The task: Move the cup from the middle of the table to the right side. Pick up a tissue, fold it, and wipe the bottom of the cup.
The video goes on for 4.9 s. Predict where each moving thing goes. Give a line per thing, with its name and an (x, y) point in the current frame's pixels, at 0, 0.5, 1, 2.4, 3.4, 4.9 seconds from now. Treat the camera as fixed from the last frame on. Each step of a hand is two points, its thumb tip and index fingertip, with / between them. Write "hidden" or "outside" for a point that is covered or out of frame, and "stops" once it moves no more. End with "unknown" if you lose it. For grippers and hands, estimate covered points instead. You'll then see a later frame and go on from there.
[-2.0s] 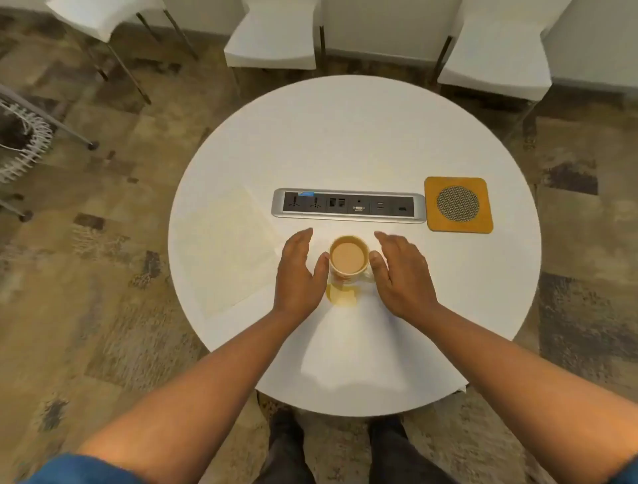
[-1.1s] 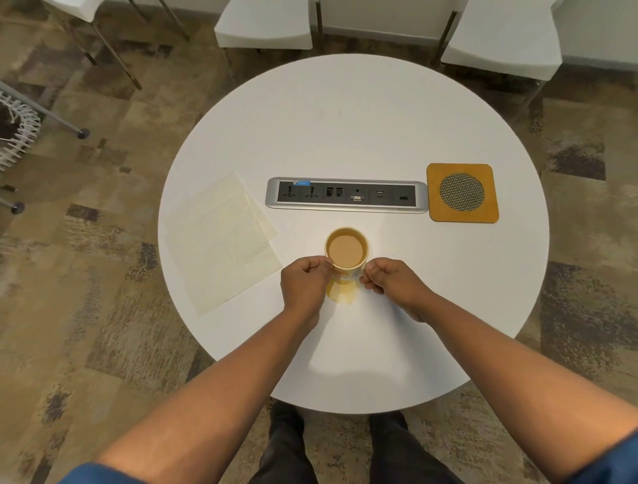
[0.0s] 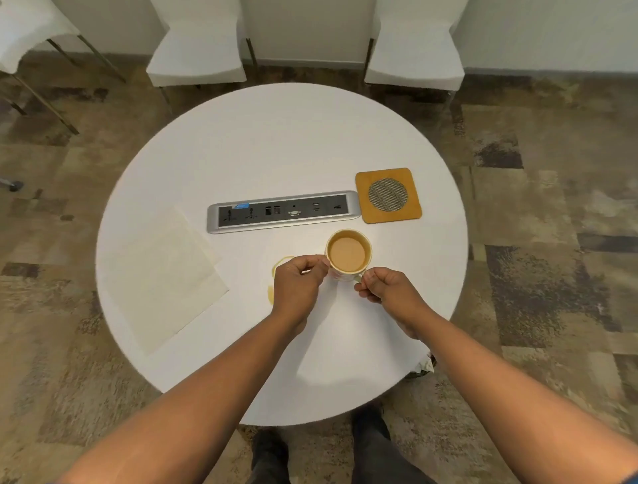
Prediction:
patterned mug of tea: (348, 255) (424, 259) (428, 260) stops
white paper tissue: (164, 283) (164, 283) (164, 283) (164, 283) (156, 266) (297, 264)
left hand: (323, 265)/(329, 261) (397, 272)/(412, 256) (405, 270)/(414, 256) (186, 321)/(179, 303) (117, 297)/(124, 291) (277, 287)/(283, 263)
right hand: (365, 276)/(358, 284) (435, 283)/(428, 289) (441, 283)/(434, 287) (222, 306)/(213, 289) (183, 267)/(174, 265) (297, 266)/(282, 263)

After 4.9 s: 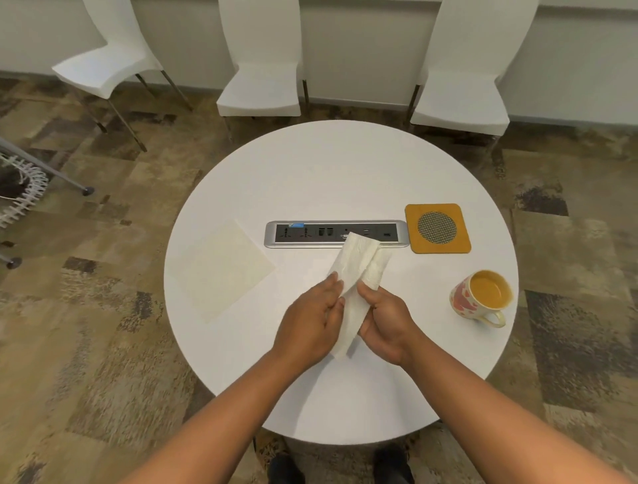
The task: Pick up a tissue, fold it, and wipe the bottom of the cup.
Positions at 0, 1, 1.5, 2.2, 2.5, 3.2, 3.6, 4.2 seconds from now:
white paper tissue: (356, 282) (356, 314) (357, 322) (393, 300) (409, 293) (430, 294) (483, 282) (569, 335)
left hand: (340, 301)/(345, 280) (335, 288)/(352, 282) (337, 293)/(337, 249) (358, 333)/(363, 309) (359, 332)/(367, 315) (424, 291)/(427, 291) (486, 324)/(497, 316) (491, 316)/(472, 272)
right hand: (358, 284)/(343, 279) (368, 288)/(347, 288) (367, 296)/(347, 295) (404, 279)/(385, 278) (428, 277)/(413, 271) (454, 298)/(475, 284) (486, 305)/(477, 291) (581, 342)/(589, 326)

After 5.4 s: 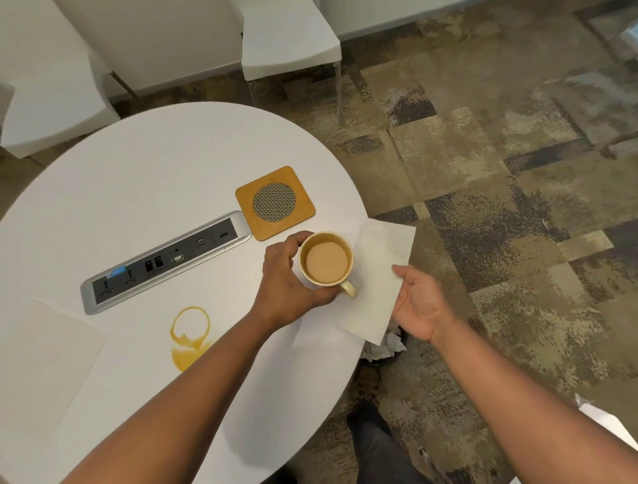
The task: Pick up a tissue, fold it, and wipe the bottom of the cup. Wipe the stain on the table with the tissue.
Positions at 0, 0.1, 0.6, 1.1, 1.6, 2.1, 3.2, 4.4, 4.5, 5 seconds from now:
patterned mug of tea: (326, 260) (325, 261) (323, 268) (324, 262) (322, 266) (320, 273) (300, 275) (281, 274) (281, 274) (272, 282)
white paper tissue: (378, 280) (368, 283) (334, 321) (324, 329) (326, 329) (330, 323) (353, 281) (348, 281) (352, 275) (345, 231)
left hand: (344, 290)/(317, 239) (341, 294)/(314, 237) (337, 306)/(309, 240) (338, 302)/(311, 232) (334, 304)/(311, 237) (323, 312)/(318, 242) (319, 308)/(291, 245) (303, 308)/(269, 244) (302, 309)/(269, 246) (291, 311)/(259, 255)
right hand: (389, 269)/(374, 262) (380, 269)/(357, 265) (358, 265)/(327, 262) (350, 260)/(318, 263) (352, 253)/(315, 259) (356, 256)/(318, 263) (377, 255)/(344, 250) (355, 276)/(365, 248) (360, 271)/(370, 242) (357, 251)/(351, 244)

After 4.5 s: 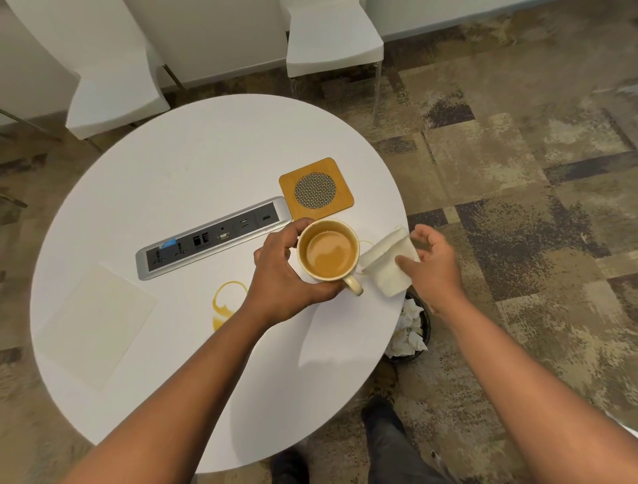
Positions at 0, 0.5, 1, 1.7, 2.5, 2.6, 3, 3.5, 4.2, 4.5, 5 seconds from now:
patterned mug of tea: (328, 251) (317, 258) (307, 255) (313, 263) (317, 260) (318, 260) (314, 262) (312, 262) (303, 266) stops
white paper tissue: (389, 262) (384, 220) (356, 234) (363, 284) (381, 265) (379, 260) (373, 230) (360, 268) (341, 250) (357, 294) (372, 243)
left hand: (350, 282)/(321, 223) (336, 285)/(310, 232) (326, 280)/(301, 232) (333, 288)/(307, 239) (336, 286)/(310, 236) (337, 286)/(312, 236) (333, 288)/(306, 239) (330, 289)/(303, 239) (322, 290)/(297, 243) stops
right hand: (398, 259)/(410, 232) (395, 241)/(389, 234) (361, 256)/(341, 240) (373, 284)/(357, 271) (391, 281)/(393, 270) (390, 273)/(392, 266) (390, 236)/(376, 228) (377, 275)/(360, 269) (357, 251)/(336, 249) (371, 281)/(352, 287) (390, 252)/(373, 235)

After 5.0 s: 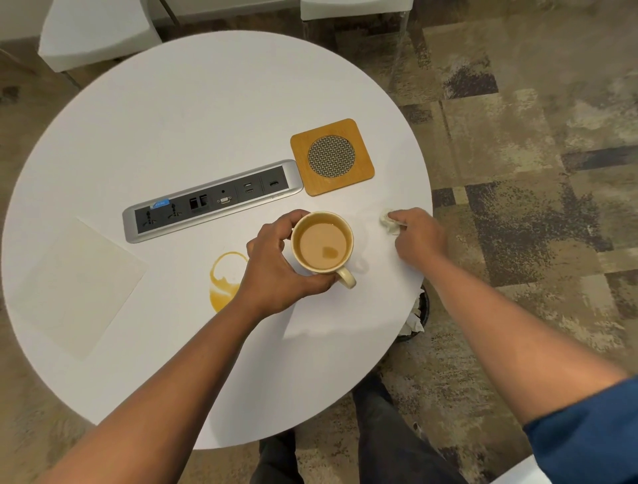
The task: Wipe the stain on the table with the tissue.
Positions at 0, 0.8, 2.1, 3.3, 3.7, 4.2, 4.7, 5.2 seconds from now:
patterned mug of tea: (322, 244) (319, 243) (341, 229) (347, 249) (332, 240) (333, 239) (368, 227) (371, 225)
white paper tissue: (391, 222) (366, 217) (369, 264) (386, 272) (357, 305) (392, 252) (407, 248) (409, 249)
left hand: (342, 275)/(314, 216) (340, 274)/(312, 214) (361, 263)/(333, 200) (370, 283)/(342, 221) (356, 270)/(325, 211) (354, 270)/(328, 213) (386, 254)/(371, 204) (386, 252)/(373, 207)
right hand: (410, 234)/(392, 212) (379, 227)/(367, 215) (362, 274)/(363, 258) (380, 280)/(366, 256) (358, 301)/(346, 284) (393, 255)/(390, 243) (411, 245)/(408, 236) (410, 247)/(409, 237)

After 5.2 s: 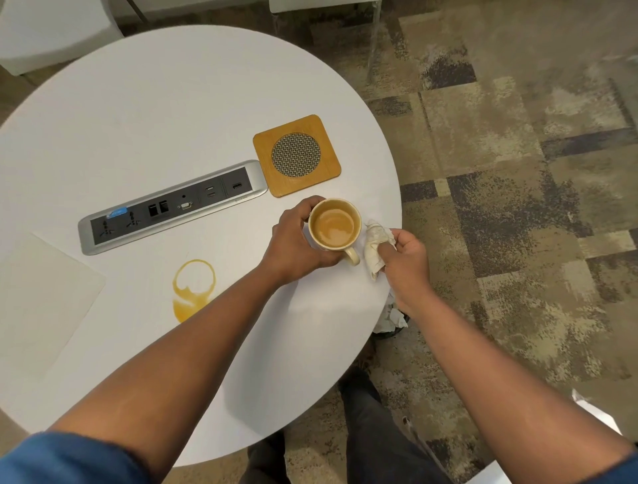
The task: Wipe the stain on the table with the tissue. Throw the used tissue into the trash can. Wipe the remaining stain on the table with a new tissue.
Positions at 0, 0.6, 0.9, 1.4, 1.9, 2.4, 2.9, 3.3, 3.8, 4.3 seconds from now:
white paper tissue: (377, 248) (429, 266) (416, 300) (412, 316) (407, 298) (396, 297) hidden hidden hidden hidden
left hand: (349, 254)/(334, 207) (321, 281)/(284, 225) (320, 281)/(293, 241) (321, 280)/(293, 247) (321, 280)/(293, 246) (320, 280)/(293, 247) (320, 283)/(292, 251) (293, 272)/(285, 247) (118, 306)/(103, 288) (15, 339)/outside
right hand: (378, 246)/(376, 236) (429, 271)/(435, 255) (417, 312)/(421, 299) (416, 316)/(415, 309) (404, 311)/(411, 287) (409, 312)/(413, 294) (390, 292)/(388, 295) (344, 302)/(338, 295) (207, 295)/(189, 280) (76, 299)/(59, 280)

